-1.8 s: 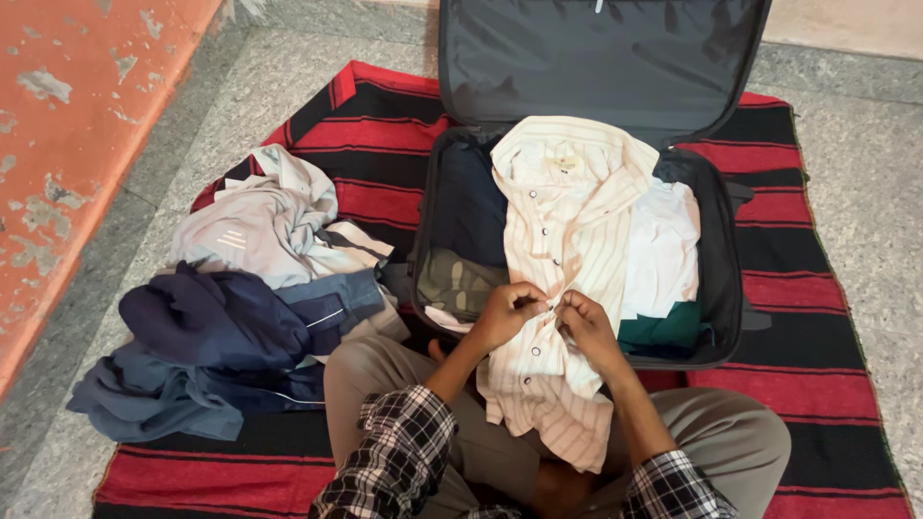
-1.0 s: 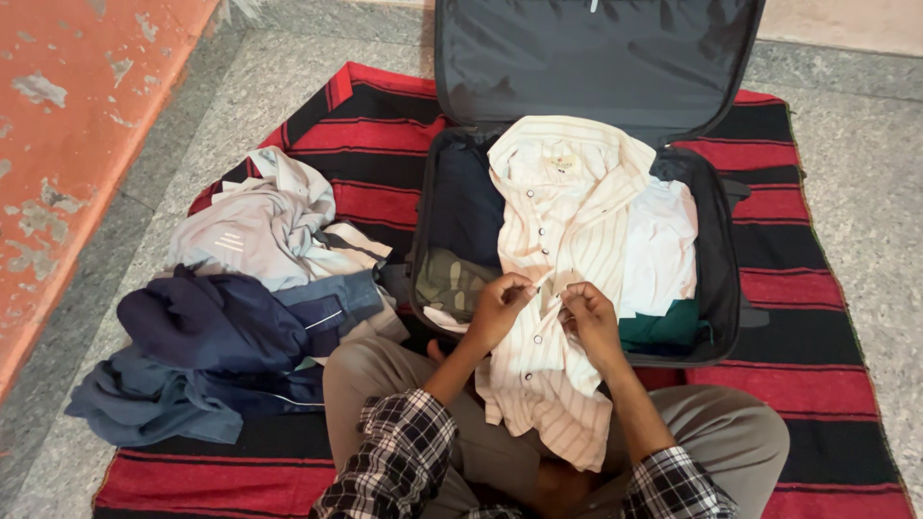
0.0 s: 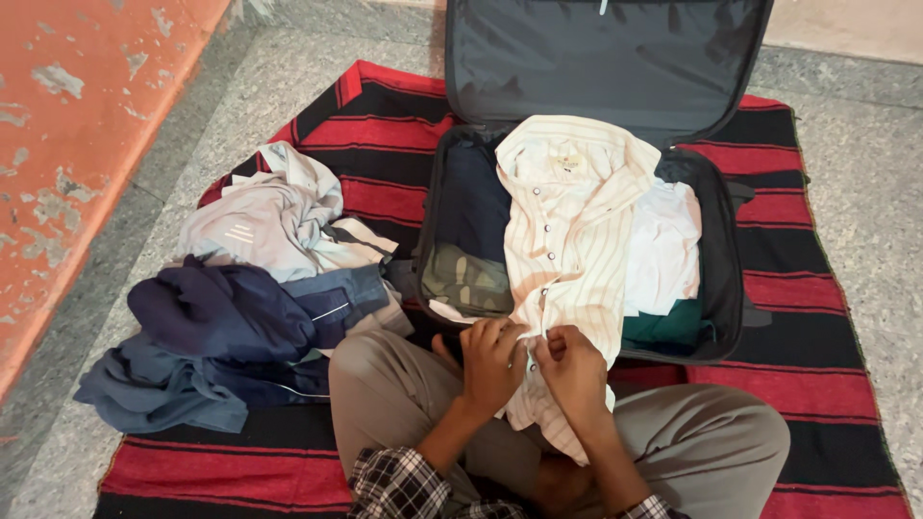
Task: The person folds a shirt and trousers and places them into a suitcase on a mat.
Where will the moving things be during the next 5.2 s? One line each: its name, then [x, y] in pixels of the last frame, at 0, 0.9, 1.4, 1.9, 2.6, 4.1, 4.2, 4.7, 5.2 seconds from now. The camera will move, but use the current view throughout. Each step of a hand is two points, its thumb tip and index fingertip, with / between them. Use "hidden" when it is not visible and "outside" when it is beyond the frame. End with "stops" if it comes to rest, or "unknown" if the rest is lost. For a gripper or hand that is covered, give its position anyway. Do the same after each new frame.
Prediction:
left hand: [524, 343]/[526, 325] [537, 337]/[541, 335] [540, 335]/[539, 336] [536, 335]/[540, 333] [538, 327]/[540, 324] [555, 374]/[546, 358] [548, 368]/[545, 359] stops
right hand: [538, 339]/[552, 334] [556, 343]/[551, 339] [547, 347]/[548, 341] [557, 338]/[552, 334] [554, 332]/[554, 331] [562, 366]/[562, 361] [562, 369]/[563, 362] [562, 364]/[556, 360] [557, 366]/[555, 364]

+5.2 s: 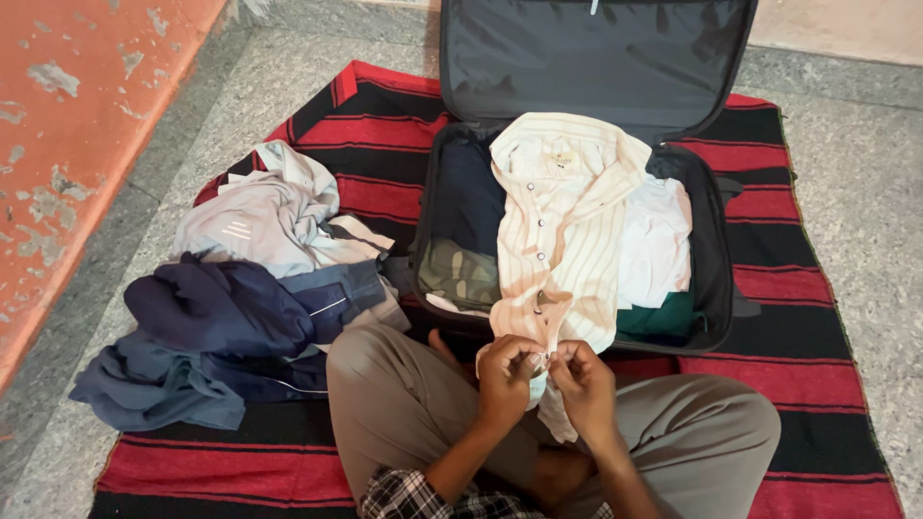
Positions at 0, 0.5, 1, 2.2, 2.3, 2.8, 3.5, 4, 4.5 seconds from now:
cream striped button-up shirt: [560, 264] [557, 263] [558, 272] [554, 278] [554, 277] [565, 275] [551, 274] [548, 281] [554, 281]
left hand: [540, 356]/[540, 351] [527, 346]/[527, 342] [431, 332]/[433, 324] [469, 310]/[475, 292] [469, 289]/[475, 274] [563, 284]/[530, 268] [522, 239]/[508, 225] [525, 252]/[498, 214] [501, 247]/[496, 225]
right hand: [552, 359]/[550, 357] [573, 348]/[561, 348] [681, 366]/[669, 358] [627, 289]/[621, 281] [612, 290]/[611, 281] [583, 279]/[593, 265] [620, 249]/[610, 263] [590, 290]/[609, 279] [638, 279]/[635, 273]

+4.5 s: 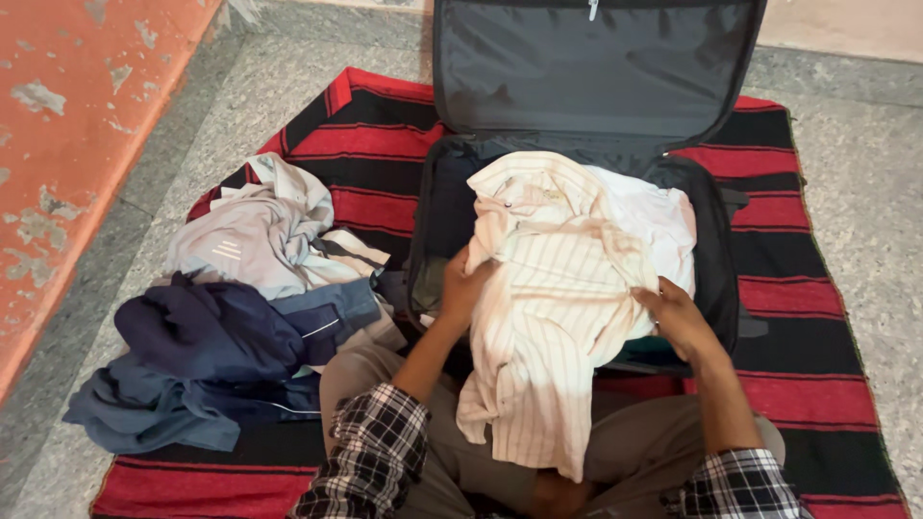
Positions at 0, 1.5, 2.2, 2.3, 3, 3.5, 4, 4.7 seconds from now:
cream striped button-up shirt: [552, 297] [566, 298] [590, 293] [596, 294] [596, 299] [586, 308] [551, 319] [550, 318]
left hand: [497, 264]/[492, 241] [474, 343]/[473, 273] [519, 304]/[511, 289] [537, 309]/[520, 300] [479, 269]/[453, 275] [492, 325]/[476, 251] [457, 284]/[474, 286] [495, 317]/[482, 292]
right hand: [639, 295]/[635, 288] [712, 382]/[697, 312] [658, 315]/[649, 309] [661, 312]/[654, 306] [713, 305]/[704, 292] [691, 314]/[679, 302] [585, 393]/[578, 385] [585, 290]/[596, 267]

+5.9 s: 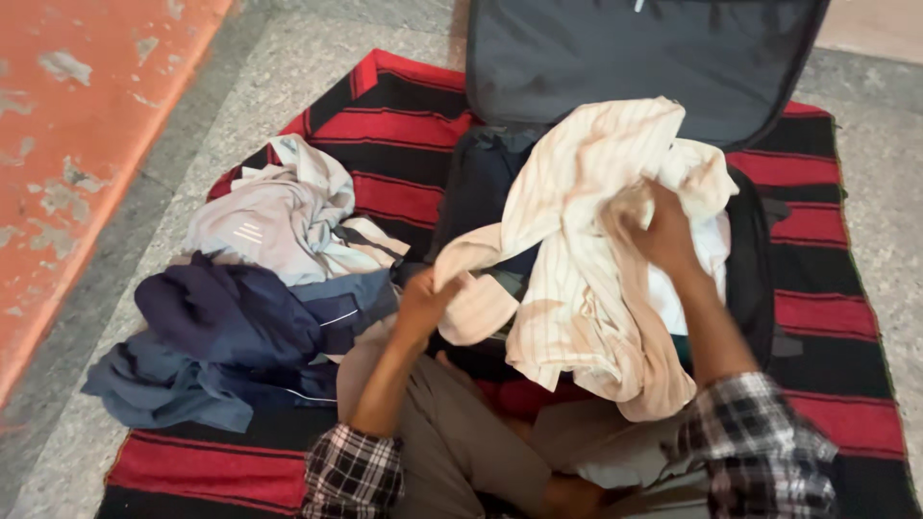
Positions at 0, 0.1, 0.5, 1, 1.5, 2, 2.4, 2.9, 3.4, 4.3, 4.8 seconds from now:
cream striped button-up shirt: [594, 252] [595, 251] [600, 253] [591, 248] [589, 252] [591, 254] [591, 255] [589, 255] [599, 244] [613, 253] [617, 258]
left hand: [464, 276]/[467, 275] [470, 283]/[479, 283] [500, 321]/[506, 313] [460, 335]/[463, 312] [502, 355]/[514, 326] [516, 377]/[512, 338] [529, 367]/[529, 343] [502, 367]/[477, 358] [595, 280]/[563, 248] [558, 334]/[554, 305] [575, 210]/[553, 172]
right hand: [622, 215]/[644, 176] [609, 249]/[619, 220] [538, 367]/[544, 328] [673, 376]/[677, 385] [641, 400]/[649, 351] [656, 364]/[641, 388] [652, 369]/[627, 374] [618, 387]/[644, 402] [616, 273]/[623, 287] [656, 268]/[663, 258] [682, 234]/[736, 205]

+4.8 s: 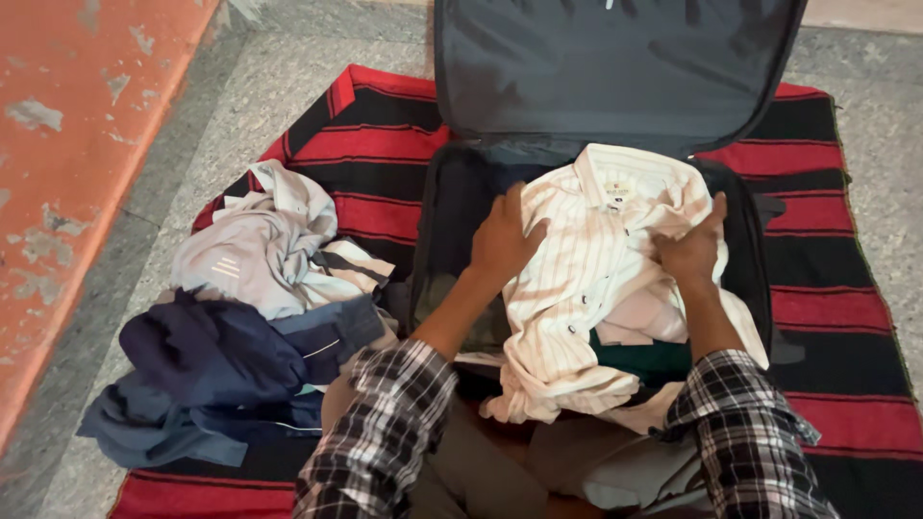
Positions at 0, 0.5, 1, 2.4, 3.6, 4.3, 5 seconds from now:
cream striped button-up shirt: [594, 267] [598, 238] [602, 233] [464, 347] [166, 391] stops
navy track trousers with white stripes: [464, 209] [464, 209] [464, 209] [464, 209] [464, 209] [464, 209] [504, 240]
left hand: [545, 223]/[519, 185] [494, 143]/[482, 118] [545, 291]/[508, 255] [476, 434]/[435, 355] [273, 371]/[198, 407] [511, 307]/[511, 300] [492, 260]/[472, 246]
right hand: [662, 233]/[714, 199] [699, 151]/[739, 100] [600, 278]/[642, 257] [498, 413]/[488, 339] [553, 383]/[548, 364] [513, 263]/[518, 245] [529, 301]/[544, 261]

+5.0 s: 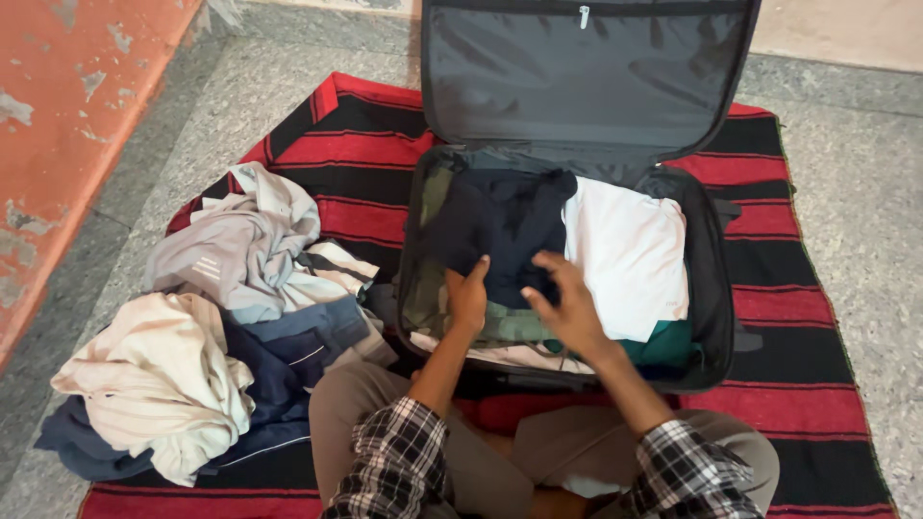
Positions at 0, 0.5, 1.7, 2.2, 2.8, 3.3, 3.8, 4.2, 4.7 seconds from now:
navy track trousers with white stripes: [502, 235] [546, 303] [537, 277] [581, 247] [583, 180] [571, 195] [584, 279] [592, 283] [582, 294]
left hand: [486, 259]/[466, 247] [489, 307]/[522, 273] [531, 250]/[537, 246] [490, 238]/[474, 190] [473, 82]/[446, 107] [542, 359]/[545, 316] [572, 380]/[537, 312] [561, 389]/[561, 354] [563, 380]/[554, 366]
right hand: [525, 295]/[539, 257] [592, 377]/[587, 311] [569, 252]/[560, 266] [729, 247]/[712, 238] [680, 168]/[715, 116] [543, 320]/[562, 314] [608, 338]/[594, 318] [581, 339]/[582, 347] [612, 343]/[605, 340]

